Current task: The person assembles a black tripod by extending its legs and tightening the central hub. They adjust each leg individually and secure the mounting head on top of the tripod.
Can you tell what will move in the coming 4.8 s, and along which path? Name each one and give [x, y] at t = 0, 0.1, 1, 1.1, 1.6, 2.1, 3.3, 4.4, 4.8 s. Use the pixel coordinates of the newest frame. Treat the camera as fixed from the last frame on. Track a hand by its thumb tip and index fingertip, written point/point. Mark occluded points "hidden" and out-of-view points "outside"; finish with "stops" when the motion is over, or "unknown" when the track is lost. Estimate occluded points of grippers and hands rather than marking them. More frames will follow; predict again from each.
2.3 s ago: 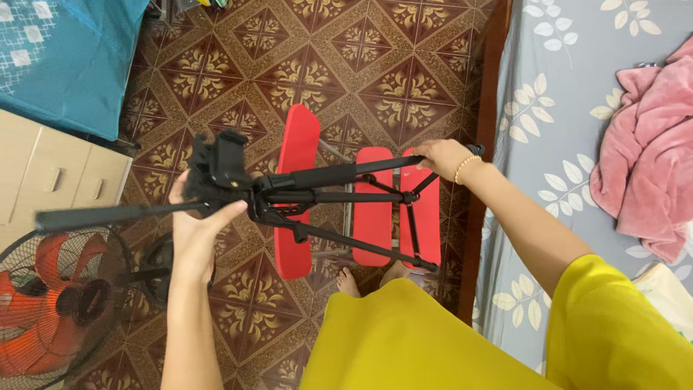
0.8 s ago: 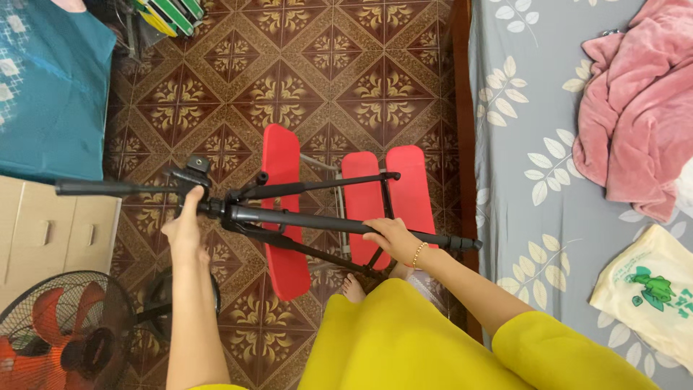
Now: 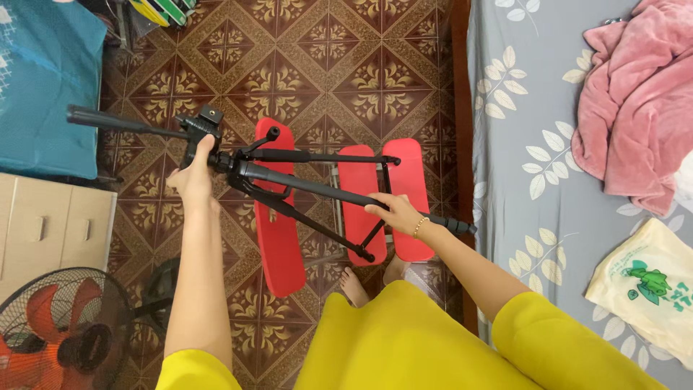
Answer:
left hand: [214, 141]/[175, 172] [214, 136]/[178, 168] [348, 183]/[337, 167] [387, 200]/[380, 178] [390, 201]/[384, 194] [395, 203]/[383, 197] [420, 217]/[414, 208] [430, 229]/[434, 212] [430, 228]/[435, 212]
right hand: [366, 209]/[364, 203] [366, 208]/[365, 200] [395, 201]/[391, 196] [408, 207]/[403, 200] [469, 219]/[464, 222] [459, 224]/[451, 222] [459, 227]/[450, 222] [451, 228]/[445, 223] [448, 234]/[449, 220]

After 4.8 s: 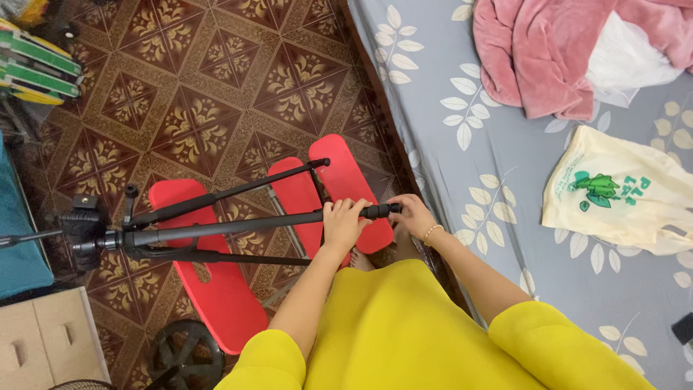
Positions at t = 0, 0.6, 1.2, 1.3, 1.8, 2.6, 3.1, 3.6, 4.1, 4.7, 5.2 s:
black camera tripod: [186, 232] [192, 232] [194, 229] [193, 229] [193, 228] [191, 229] [192, 229] [195, 231] [198, 231] [203, 231] [201, 226]
left hand: [368, 220]/[367, 205] [373, 219]/[364, 205] [363, 217]/[365, 205] [363, 216]/[366, 205] [364, 216]/[366, 206] [375, 219]/[363, 212] [375, 216]/[362, 213] [377, 214]/[369, 209] [379, 215]/[370, 210] [382, 216]/[373, 209] [250, 204]/[244, 196]
right hand: [391, 217]/[389, 203] [384, 219]/[382, 205] [380, 216]/[377, 206] [380, 216]/[377, 206] [381, 228]/[381, 221] [379, 211]/[391, 188] [381, 213]/[386, 200] [395, 218]/[392, 209] [396, 216]/[407, 192] [393, 203]/[396, 208] [398, 204]/[405, 201]

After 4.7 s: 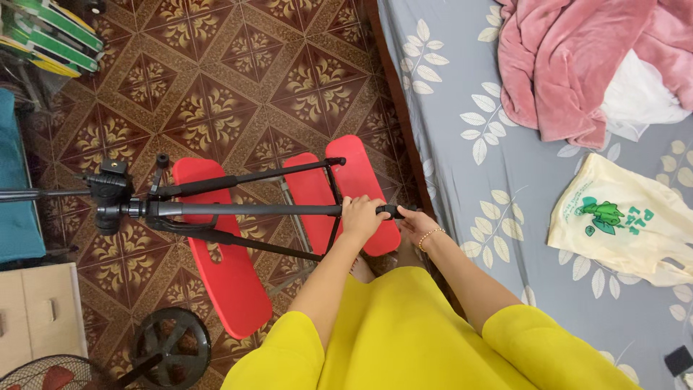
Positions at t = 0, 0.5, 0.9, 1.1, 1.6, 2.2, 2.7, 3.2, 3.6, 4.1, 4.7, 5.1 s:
black camera tripod: [208, 209] [207, 204] [203, 206] [197, 203] [201, 210] [194, 211] [204, 205] [197, 210] [220, 206] [200, 214] [196, 186] [183, 201]
left hand: [388, 215]/[380, 208] [268, 183]/[263, 174] [233, 217]/[221, 199] [239, 214]/[225, 201] [255, 215]/[242, 213] [246, 219]/[237, 211] [82, 213]/[47, 213] [120, 209]/[118, 202] [145, 215]/[137, 200] [150, 206]/[138, 199] [88, 173]/[89, 178] [67, 184]/[97, 195]
right hand: [398, 205]/[400, 210] [404, 205]/[410, 204] [325, 211]/[332, 208] [322, 207]/[332, 214] [323, 213]/[333, 222] [288, 224]/[287, 208] [269, 218]/[276, 206] [285, 227]/[288, 210] [316, 218]/[320, 208] [292, 249]/[291, 241] [268, 232]/[267, 221] [264, 229]/[257, 212]

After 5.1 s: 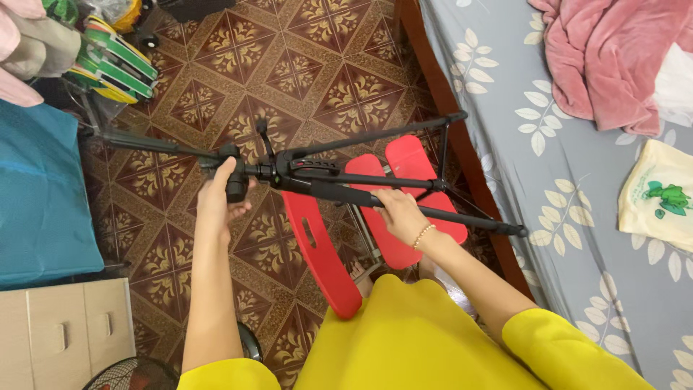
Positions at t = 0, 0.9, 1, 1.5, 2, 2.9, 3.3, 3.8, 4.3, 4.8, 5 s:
black camera tripod: [314, 181] [312, 193] [313, 193] [304, 194] [300, 194] [295, 193] [294, 196] [288, 201] [293, 196] stops
left hand: [230, 162]/[242, 177] [231, 193]/[252, 203] [232, 193]/[254, 203] [344, 202]/[338, 211] [387, 190]/[376, 192] [397, 191]/[390, 187] [399, 194]/[393, 193] [389, 218]/[382, 213] [346, 244]/[343, 235] stops
right hand: [379, 210]/[373, 193] [371, 202]/[364, 193] [371, 201]/[364, 194] [416, 199]/[413, 184] [502, 196]/[505, 191] [476, 201]/[473, 202] [474, 208]/[473, 208] [474, 205]/[476, 206] [468, 203]/[458, 186] stops

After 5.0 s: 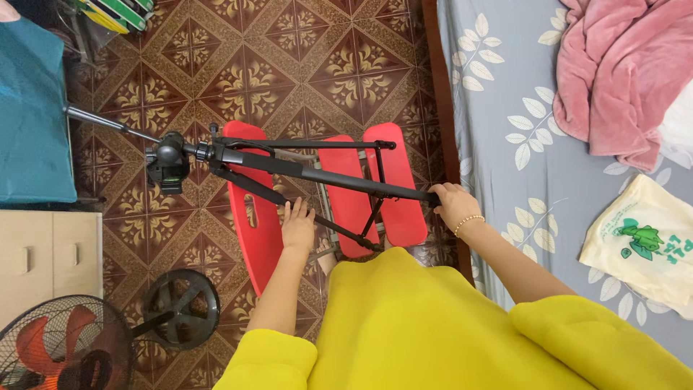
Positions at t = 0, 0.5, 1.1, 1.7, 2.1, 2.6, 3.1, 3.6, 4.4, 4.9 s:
black camera tripod: [259, 163] [262, 165] [272, 160] [294, 167] [298, 175] [291, 193] [298, 194] [298, 195] [331, 204] [334, 174]
left hand: [314, 227]/[311, 210] [148, 160]/[123, 168] [170, 127]/[163, 119] [135, 115]/[140, 115] [139, 122]/[144, 125] [143, 146]/[147, 148] [167, 148]/[171, 151] [183, 155]/[185, 156] [259, 167]/[266, 175] [206, 140]/[209, 147]
right hand: [437, 210]/[434, 192] [432, 216]/[435, 190] [440, 211]/[445, 193] [464, 214]/[463, 200] [447, 219]/[446, 205] [429, 228]/[435, 216] [435, 231]/[438, 216] [434, 226]/[438, 214] [345, 265]/[354, 240] [386, 254]/[390, 244]

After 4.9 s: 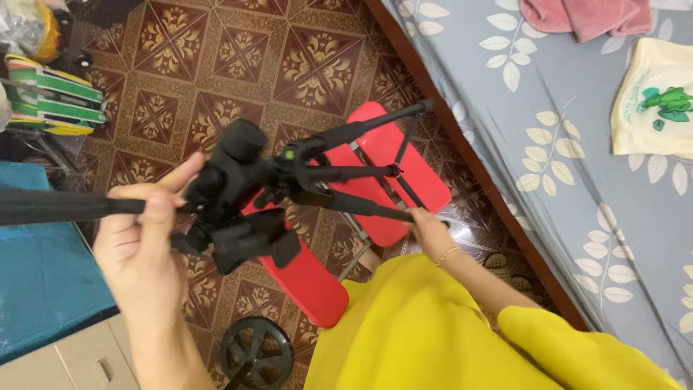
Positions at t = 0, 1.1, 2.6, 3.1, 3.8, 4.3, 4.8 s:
black camera tripod: [316, 173] [247, 184] [252, 177] [261, 175] [307, 178] [351, 186] [332, 179]
left hand: [159, 195]/[167, 200] [97, 209]/[110, 203] [115, 191]/[126, 186] [125, 190]/[143, 190] [241, 175]/[256, 173] [322, 205]/[323, 192] [286, 191]/[292, 184]
right hand: [407, 227]/[407, 215] [393, 175]/[388, 164] [440, 183]/[436, 166] [410, 181]/[407, 155] [356, 183]/[349, 156] [381, 196]/[381, 175] [377, 177]/[375, 160]

